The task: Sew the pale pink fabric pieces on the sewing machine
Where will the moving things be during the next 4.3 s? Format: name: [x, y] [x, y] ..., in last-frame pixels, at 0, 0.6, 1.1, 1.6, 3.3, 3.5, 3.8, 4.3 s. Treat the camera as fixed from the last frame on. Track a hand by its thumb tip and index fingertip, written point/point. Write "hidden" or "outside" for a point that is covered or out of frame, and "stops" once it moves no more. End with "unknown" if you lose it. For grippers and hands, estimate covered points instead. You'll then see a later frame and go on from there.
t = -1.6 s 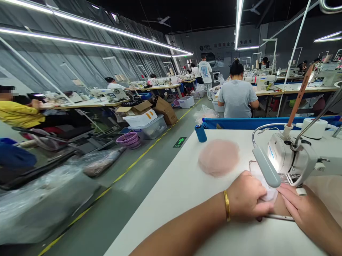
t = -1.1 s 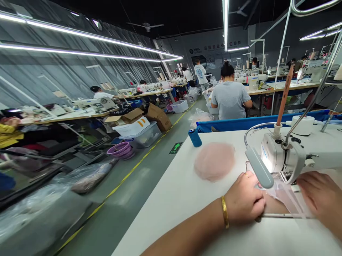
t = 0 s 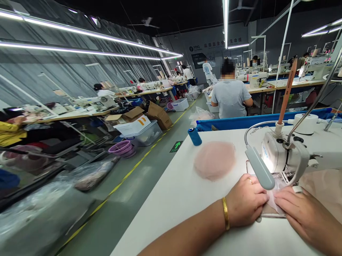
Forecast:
sheer pale pink fabric piece: [274, 195] [273, 195] [272, 196] [273, 195] hidden [244, 170] [226, 200] [199, 239]
right hand: [287, 208]/[273, 205] [286, 208]/[271, 201] [285, 208]/[271, 203] [285, 205]/[271, 199] [284, 196]/[269, 185] [281, 209]/[266, 199] [250, 212]/[237, 192] [214, 254]/[226, 232]

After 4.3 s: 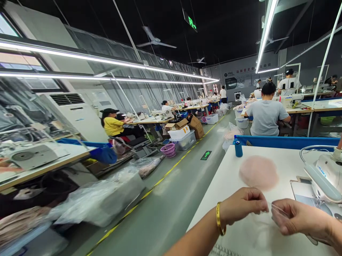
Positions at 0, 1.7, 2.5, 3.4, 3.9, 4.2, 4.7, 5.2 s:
sheer pale pink fabric piece: [266, 222] [262, 168] hidden hidden hidden hidden hidden hidden
sheer pale pink fabric piece: hidden outside outside outside outside outside [327, 251] [330, 254]
left hand: [271, 208]/[264, 211] [266, 183]/[262, 178] [336, 246]/[341, 231] [309, 230]/[312, 220] [298, 233]/[295, 223] [308, 231]/[304, 228] [319, 221]/[313, 220] [324, 222]/[326, 232]
right hand: [282, 236]/[284, 228] outside outside outside outside outside/[336, 243] [325, 217]/[329, 231] [323, 219]/[323, 226]

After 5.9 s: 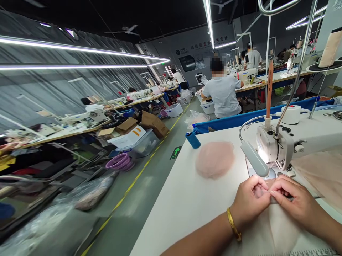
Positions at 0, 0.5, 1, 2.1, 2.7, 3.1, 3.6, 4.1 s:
sheer pale pink fabric piece: [275, 220] [274, 220] [278, 223] [276, 205] [278, 202] [275, 198] [273, 176] [274, 180]
left hand: [269, 196]/[265, 194] [270, 196]/[267, 192] [273, 196]/[267, 199] [271, 193]/[270, 189] [276, 198]/[269, 186] [266, 208]/[266, 205] [262, 183]/[268, 186] [273, 187]/[267, 194]
right hand: [272, 190]/[275, 201] [273, 191]/[277, 201] [274, 190]/[281, 200] [277, 184]/[269, 183] [278, 182]/[268, 178] [283, 209]/[275, 202] [280, 175]/[274, 177] [282, 180]/[280, 189]

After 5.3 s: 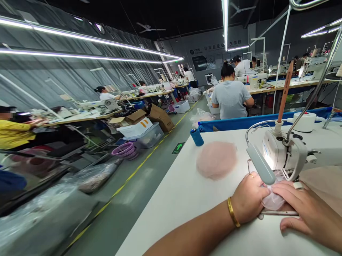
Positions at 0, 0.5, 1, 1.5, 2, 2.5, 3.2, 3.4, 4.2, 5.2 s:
sheer pale pink fabric piece: [273, 196] [272, 187] [276, 200] [273, 192] [273, 193] [272, 189] [269, 185] [268, 186] [275, 204] [274, 192]
left hand: [268, 195]/[268, 198] [264, 188]/[270, 196] [268, 208]/[270, 214] [266, 197]/[268, 200] [265, 200]/[267, 204] [266, 192]/[265, 196] [270, 193]/[267, 180] [273, 199]/[262, 183] [272, 209]/[269, 207] [276, 230]/[271, 193]
right hand: [279, 210]/[271, 194] [283, 188]/[277, 192] [284, 211]/[286, 218] [285, 203]/[276, 202] [286, 201]/[278, 202] [283, 195]/[274, 191] [282, 187]/[275, 188] [285, 193]/[272, 187] [287, 205]/[273, 205] [283, 197]/[278, 202]

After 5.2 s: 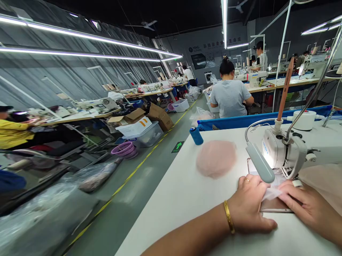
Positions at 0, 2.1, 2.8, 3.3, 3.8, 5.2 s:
sheer pale pink fabric piece: [273, 191] [275, 198] [273, 186] [276, 196] [273, 190] [271, 186]
left hand: [275, 227]/[271, 191] [265, 200]/[269, 198] [275, 197]/[271, 191] [273, 211]/[272, 212] [267, 196]/[267, 198] [263, 189]/[265, 193]
right hand: [282, 195]/[277, 200] [287, 201]/[279, 199] [279, 189]/[274, 192] [281, 210]/[283, 215] [282, 199]/[276, 197] [279, 193]/[271, 194]

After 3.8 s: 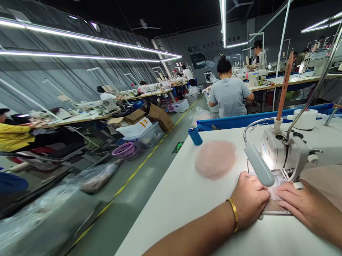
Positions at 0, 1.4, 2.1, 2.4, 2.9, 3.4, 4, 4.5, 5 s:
sheer pale pink fabric piece: [274, 191] [271, 188] [270, 187] [267, 184] [254, 180] [256, 208] [263, 205] [260, 207] [263, 209]
left hand: [267, 198]/[268, 200] [263, 191]/[266, 195] [263, 189]/[265, 190] [263, 188]/[263, 177] [248, 175]/[256, 177] [254, 197]/[248, 190] [258, 195]/[256, 191] [267, 197]/[260, 195] [269, 191]/[264, 194]
right hand: [283, 201]/[277, 199] [279, 194]/[271, 196] [285, 190]/[276, 190] [282, 188]/[273, 184] [265, 200]/[253, 191] [276, 208]/[267, 215] [263, 203]/[264, 192] [266, 201]/[264, 200] [271, 194]/[269, 196]

